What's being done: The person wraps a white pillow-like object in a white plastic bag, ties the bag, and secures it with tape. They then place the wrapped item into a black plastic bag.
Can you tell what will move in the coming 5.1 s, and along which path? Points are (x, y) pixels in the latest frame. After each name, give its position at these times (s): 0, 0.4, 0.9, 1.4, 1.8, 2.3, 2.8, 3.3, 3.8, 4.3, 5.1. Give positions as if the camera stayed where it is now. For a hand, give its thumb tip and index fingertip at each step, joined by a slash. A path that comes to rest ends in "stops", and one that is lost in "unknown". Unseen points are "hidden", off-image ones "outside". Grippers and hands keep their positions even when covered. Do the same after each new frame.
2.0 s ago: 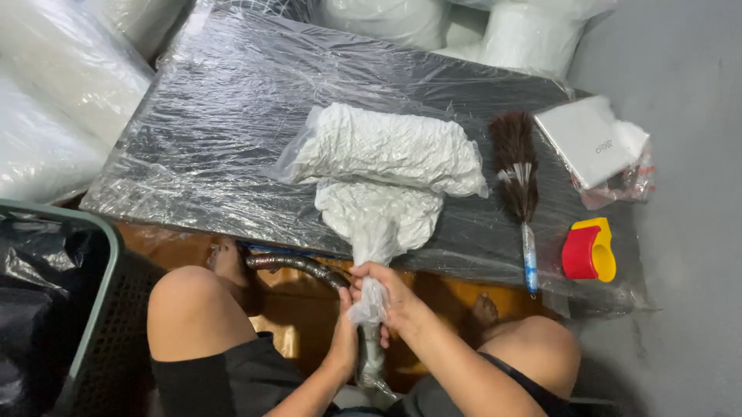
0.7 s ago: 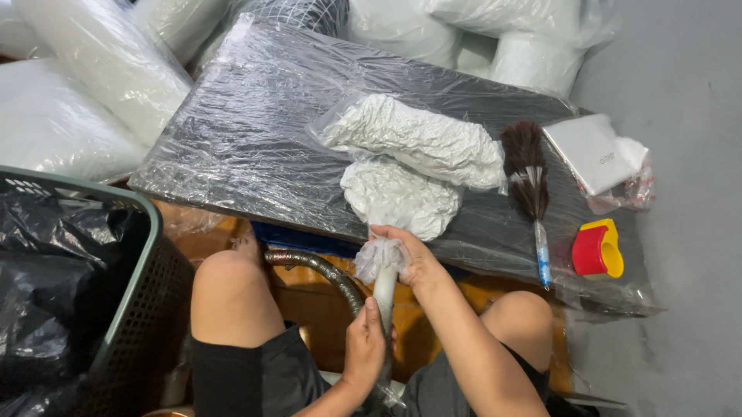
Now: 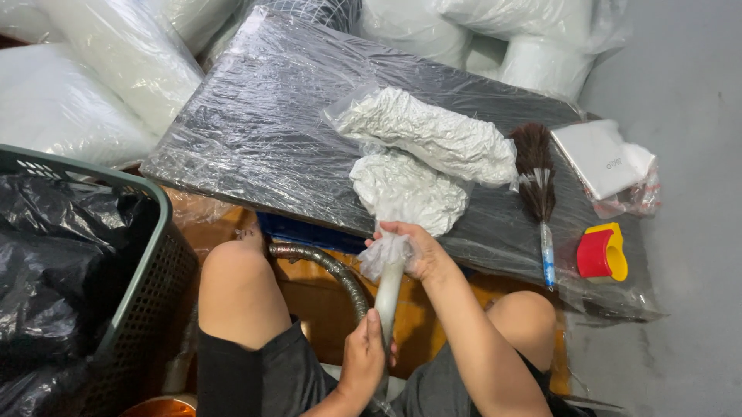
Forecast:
white pillow in clear plastic bag: (417, 164) (417, 153) (421, 156) (419, 155) (423, 160) (416, 162) (410, 191) (415, 160) (426, 159) (426, 163) (471, 114)
vacuum hose with grey nozzle: (384, 307) (319, 317) (355, 301) (361, 255) (405, 242) stops
left hand: (372, 312)/(391, 339) (292, 320)/(340, 323) (329, 281)/(346, 280) (382, 235)/(393, 238) (393, 243)/(409, 246) (349, 295)/(363, 295) outside outside (297, 212)/(290, 217) (398, 156)/(368, 183) (488, 172)/(468, 116)
right hand: (381, 226)/(376, 236) (387, 225)/(404, 229) (419, 244)/(419, 251) (414, 250)/(421, 257) (419, 253)/(429, 259) (428, 261)/(438, 259) (429, 260)/(447, 255) (427, 263)/(438, 261) (422, 259)/(430, 262) (453, 260)/(455, 263) (433, 233)/(433, 230)

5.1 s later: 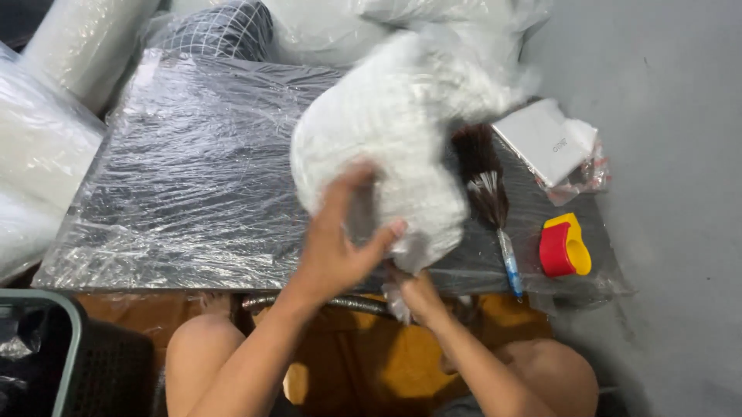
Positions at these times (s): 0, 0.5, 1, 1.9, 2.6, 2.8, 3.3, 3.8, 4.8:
white pillow in clear plastic bag: (388, 145) (385, 196) (369, 151) (378, 182) stops
left hand: (406, 229)/(372, 170) (316, 166)/(337, 170) (467, 219)/(439, 176) (361, 207)/(341, 230) (399, 254)/(397, 268) (396, 249)/(394, 270) (401, 269)/(400, 279) (400, 262)/(401, 270) (391, 275)/(392, 276)
right hand: (385, 267)/(386, 260) (380, 287)/(373, 284) (374, 287)/(374, 273) (387, 281)/(386, 282) (396, 260)/(402, 284) (389, 284)/(402, 271) (403, 284)/(408, 260) (403, 284)/(405, 262) (386, 296)/(379, 298)

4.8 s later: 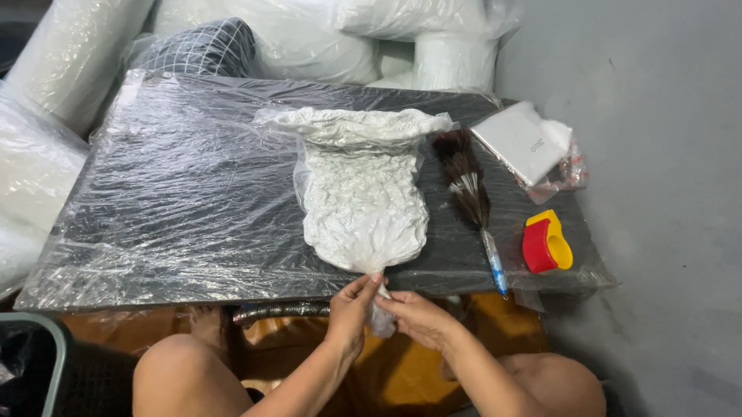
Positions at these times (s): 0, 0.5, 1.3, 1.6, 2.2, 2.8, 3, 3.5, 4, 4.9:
left hand: (380, 276)/(381, 277) (381, 289)/(380, 285) (377, 283)/(386, 284) (373, 283)/(382, 299) (365, 288)/(373, 293) (361, 291)/(367, 297) (363, 292)/(373, 297) (368, 300)/(369, 292) (366, 301)/(369, 297) (363, 294)/(363, 296)
right hand: (376, 297)/(369, 300) (387, 297)/(388, 304) (378, 270)/(368, 284) (372, 265)/(362, 270) (366, 274)/(351, 273) (366, 293)/(347, 295) (363, 293)/(352, 303) (371, 297)/(373, 302) (374, 306)/(378, 303) (532, 228)/(545, 228)

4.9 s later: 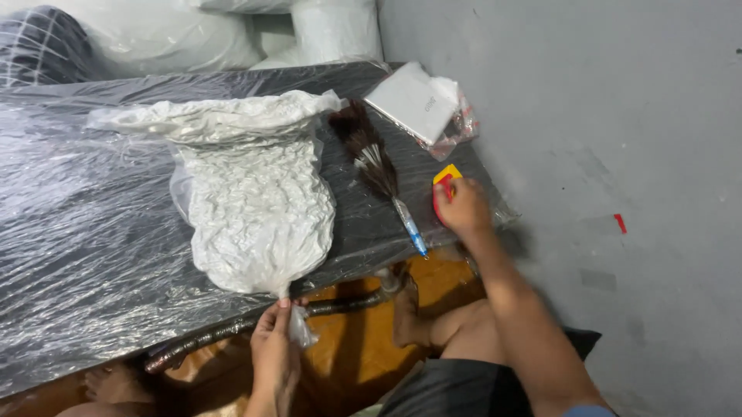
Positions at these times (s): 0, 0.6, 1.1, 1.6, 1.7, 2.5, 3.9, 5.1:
red and yellow tape dispenser: (448, 192) (461, 179) (421, 236) (360, 285) (351, 290) (320, 302) stops
left hand: (285, 301)/(287, 302) (287, 301)/(294, 298) (289, 298)/(294, 304) (290, 301)/(302, 301) (290, 301)/(304, 301) (271, 305)/(297, 303) (279, 295)/(297, 303) (281, 289)/(296, 307)
right hand: (435, 190)/(447, 186) (464, 185)/(470, 188) (449, 223)/(454, 242) (387, 268)/(374, 274) (370, 277)/(361, 269) (342, 288)/(339, 291) (335, 292)/(335, 296) (343, 296)/(336, 297)

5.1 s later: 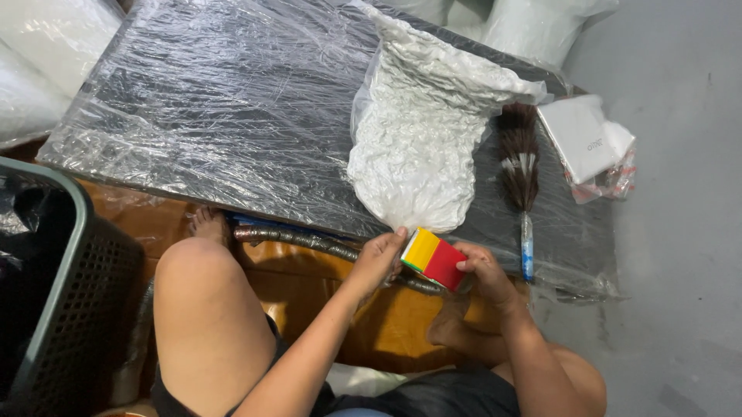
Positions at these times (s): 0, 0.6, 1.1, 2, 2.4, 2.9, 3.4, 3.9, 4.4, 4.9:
white pillow in clear plastic bag: (420, 125) (418, 126) (422, 130) (422, 130) (428, 129) (422, 132) (425, 137) stops
red and yellow tape dispenser: (435, 259) (437, 266) (476, 292) (482, 302) (487, 304) (475, 305) (453, 302) (467, 326) (584, 228) (576, 241)
left hand: (404, 231)/(405, 252) (402, 234)/(401, 254) (401, 232)/(401, 251) (391, 234)/(387, 254) (396, 229)/(391, 256) (391, 235)/(382, 259) (403, 243)/(388, 266) (396, 246)/(381, 267) (395, 243)/(379, 266) (391, 242)/(380, 267)
right hand: (456, 267)/(446, 265) (446, 267)/(451, 276) (483, 291)/(488, 302) (487, 309)/(493, 317) (492, 307)/(493, 318) (478, 309)/(481, 316) (454, 306)/(468, 315) (466, 322)/(470, 323) (570, 239)/(583, 244) (440, 264)/(443, 246)

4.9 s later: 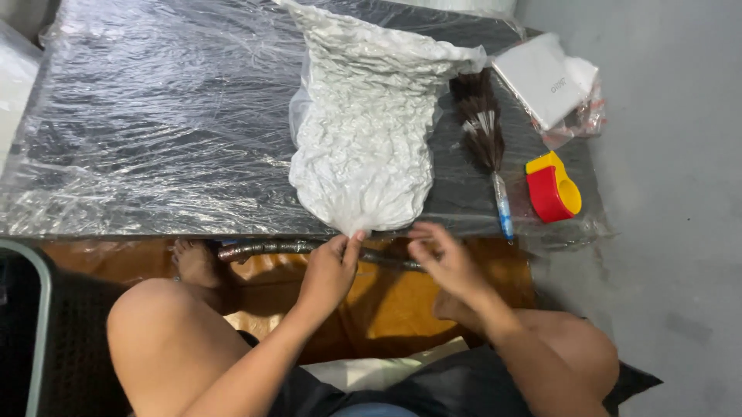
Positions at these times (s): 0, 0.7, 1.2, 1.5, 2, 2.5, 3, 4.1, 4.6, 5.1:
white pillow in clear plastic bag: (365, 125) (365, 130) (366, 135) (360, 137) (355, 139) (357, 136) (354, 145) (360, 148) (358, 153) (358, 146)
left hand: (359, 236)/(354, 263) (339, 251)/(346, 264) (341, 262)/(345, 272) (338, 263)/(350, 277) (337, 266)/(345, 278) (345, 266)/(348, 265) (343, 272)/(346, 261) (358, 274)/(354, 273) stops
right hand: (412, 248)/(414, 228) (369, 265)/(362, 255) (323, 268)/(325, 267) (300, 276)/(295, 264) (304, 298)/(294, 287) (317, 267)/(311, 255) (344, 284)/(343, 276) (377, 270)/(371, 265) (386, 278)/(380, 270) (383, 281)/(387, 260)

